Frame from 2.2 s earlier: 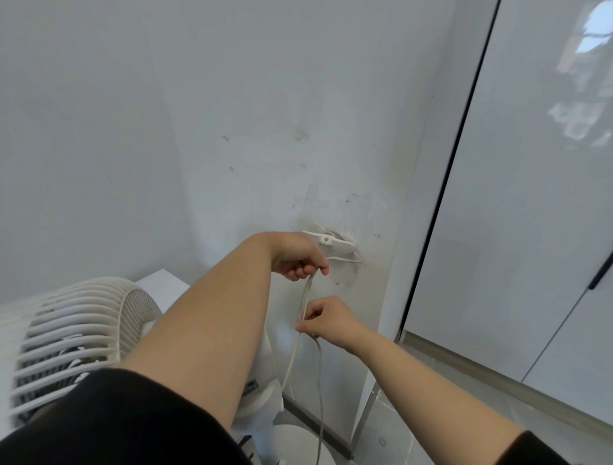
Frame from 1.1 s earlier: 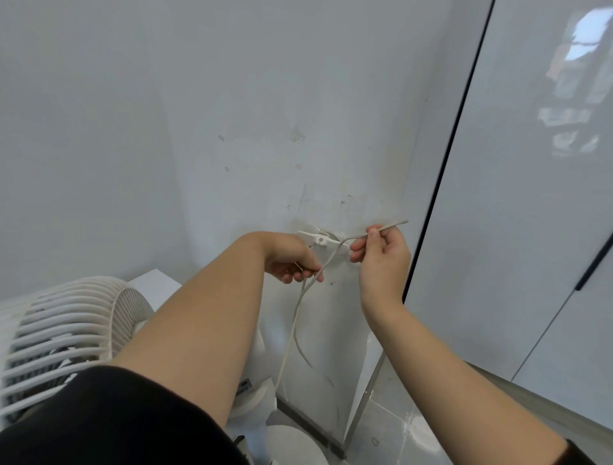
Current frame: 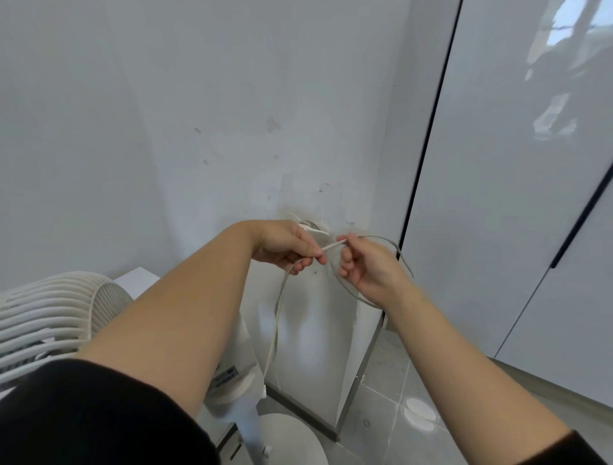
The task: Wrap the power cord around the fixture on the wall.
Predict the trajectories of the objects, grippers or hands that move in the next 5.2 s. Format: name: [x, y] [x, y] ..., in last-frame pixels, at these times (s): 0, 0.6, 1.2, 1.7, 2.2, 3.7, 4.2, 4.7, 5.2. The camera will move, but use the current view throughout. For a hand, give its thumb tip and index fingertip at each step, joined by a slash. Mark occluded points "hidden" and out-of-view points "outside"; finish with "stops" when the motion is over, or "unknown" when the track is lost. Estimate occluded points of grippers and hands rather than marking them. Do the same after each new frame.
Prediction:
white power cord: [333, 245] [346, 241] [349, 239] [340, 238] [296, 319] [254, 294] [252, 292] [262, 283] [248, 284]
left hand: [320, 253]/[324, 263] [312, 261]/[310, 277] [314, 262]/[314, 271] [326, 248]/[330, 263] [283, 244]/[285, 256] [262, 241]/[269, 247] [262, 228]/[264, 226] [268, 215]/[270, 209] [260, 197]/[270, 186]
right hand: [346, 234]/[339, 239] [393, 242]/[392, 236] [367, 228]/[363, 230] [354, 226]/[345, 232] [322, 322]/[322, 342] [298, 238]/[284, 238] [310, 242]/[308, 261] [303, 243]/[309, 238] [309, 241]/[308, 236]

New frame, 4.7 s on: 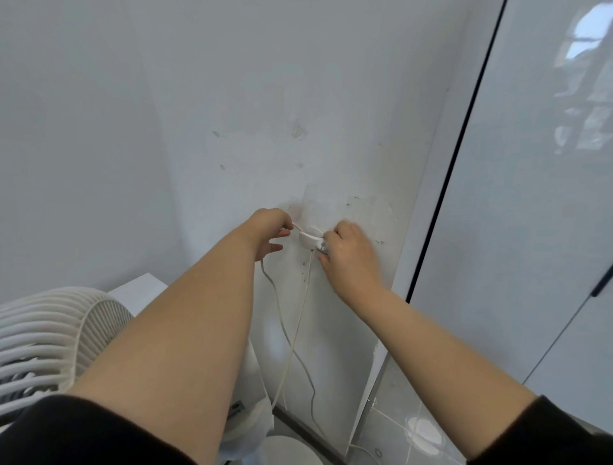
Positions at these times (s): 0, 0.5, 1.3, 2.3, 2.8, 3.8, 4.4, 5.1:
white power cord: [278, 302] [264, 304] [269, 294] [298, 299] [296, 303] [341, 264] [335, 286] [302, 306]
left hand: [288, 228]/[290, 221] [280, 208]/[292, 197] [283, 203]/[288, 190] [305, 211]/[301, 232] [296, 222]/[300, 237] [314, 260]/[341, 242] [317, 266]/[340, 250] [306, 250]/[319, 247]
right hand: [325, 260]/[333, 255] [331, 259]/[331, 253] [323, 220]/[330, 235] [352, 208]/[351, 215] [373, 212]/[375, 236] [398, 241]/[395, 261] [396, 292]/[394, 299] [358, 328]/[350, 317]

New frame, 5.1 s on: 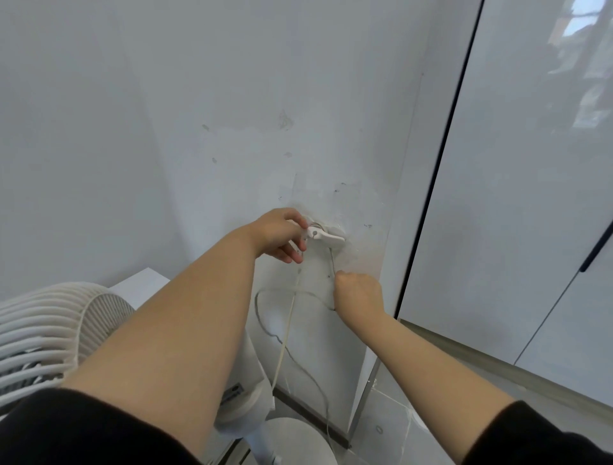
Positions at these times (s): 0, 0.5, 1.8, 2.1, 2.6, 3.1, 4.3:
white power cord: [297, 291] [298, 324] [314, 267] [343, 246] [334, 249] [345, 237] [356, 202]
left hand: [297, 237]/[309, 234] [281, 275]/[289, 287] [310, 270]/[312, 278] [328, 248]/[322, 268] [324, 246]/[317, 261] [334, 238]/[330, 264] [324, 234]/[328, 248]
right hand: [351, 310]/[342, 299] [332, 286]/[327, 296] [369, 266]/[373, 220] [376, 237]/[375, 264] [346, 252]/[353, 258] [381, 233]/[364, 211] [418, 221]/[399, 222]

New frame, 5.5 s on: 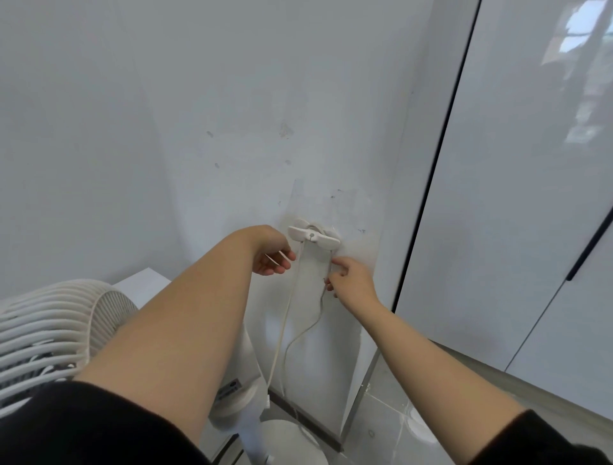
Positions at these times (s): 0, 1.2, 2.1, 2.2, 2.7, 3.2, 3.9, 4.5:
white power cord: [319, 316] [267, 304] [263, 297] [264, 296] [268, 290] [255, 281] [261, 290] [269, 293]
left hand: [285, 252]/[292, 261] [269, 255]/[282, 254] [278, 237]/[288, 231] [280, 235]/[288, 228] [281, 219]/[288, 212] [259, 197]/[274, 187] [271, 209]/[284, 206] [294, 206]/[295, 218]
right hand: [335, 276]/[327, 261] [310, 244]/[298, 245] [309, 248]/[307, 217] [314, 247]/[310, 212] [314, 249]/[303, 223] [304, 237]/[303, 220] [307, 226]/[308, 231] [317, 222]/[325, 239]

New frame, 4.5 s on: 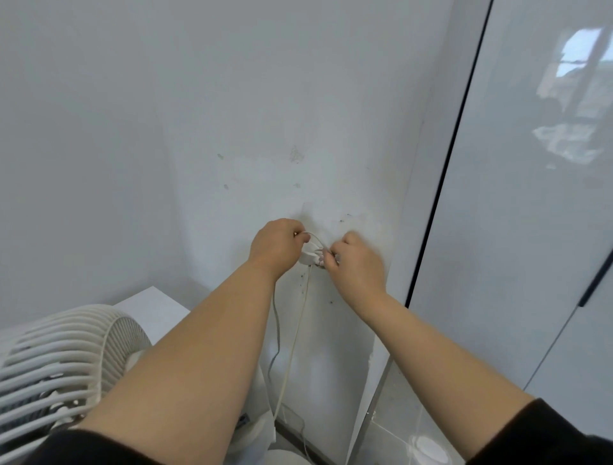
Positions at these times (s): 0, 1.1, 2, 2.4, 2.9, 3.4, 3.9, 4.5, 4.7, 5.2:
white power cord: [277, 318] [278, 321] [282, 313] [283, 306] [349, 226] [371, 293] [378, 357] [375, 393] [388, 411] [321, 340]
left hand: [303, 230]/[303, 241] [312, 245]/[314, 271] [298, 237]/[308, 246] [322, 237]/[325, 252] [331, 241]/[336, 256] [325, 241]/[336, 253] [325, 246]/[336, 258] [330, 251]/[338, 262] [338, 254]/[351, 257] [318, 261]/[322, 271]
right hand: [326, 247]/[334, 263] [348, 240]/[353, 236] [382, 255]/[371, 229] [359, 231]/[373, 244] [383, 248]/[372, 215] [439, 230]/[443, 195] [441, 237]/[431, 233] [462, 249]/[445, 237] [450, 272]/[444, 250] [389, 279]/[373, 279]

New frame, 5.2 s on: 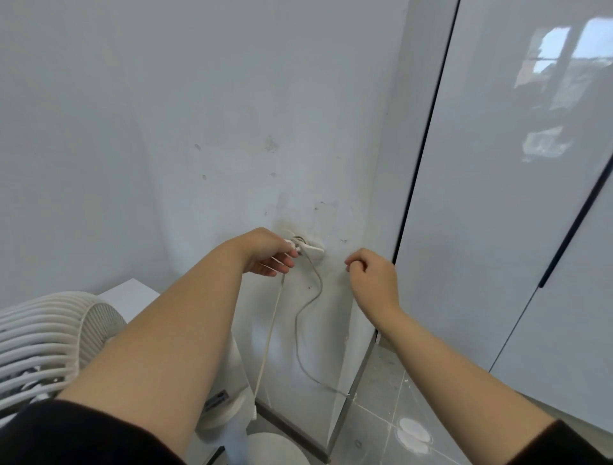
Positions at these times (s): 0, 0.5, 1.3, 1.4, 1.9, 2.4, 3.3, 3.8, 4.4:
white power cord: [296, 321] [305, 320] [322, 322] [312, 324] [280, 323] [245, 318] [238, 308] [241, 300] [239, 294]
left hand: [294, 247]/[297, 256] [290, 246]/[301, 249] [291, 262]/[312, 250] [291, 263]/[313, 251] [262, 253]/[269, 261] [252, 264]/[256, 266] [264, 240]/[265, 234] [266, 225]/[271, 219] [252, 205]/[263, 193]
right hand: [360, 263]/[345, 262] [312, 271]/[310, 281] [338, 269]/[337, 274] [331, 274]/[330, 277] [307, 277]/[306, 287] [294, 266]/[287, 264] [308, 251]/[300, 236] [305, 257]/[298, 251] [301, 250]/[298, 251]

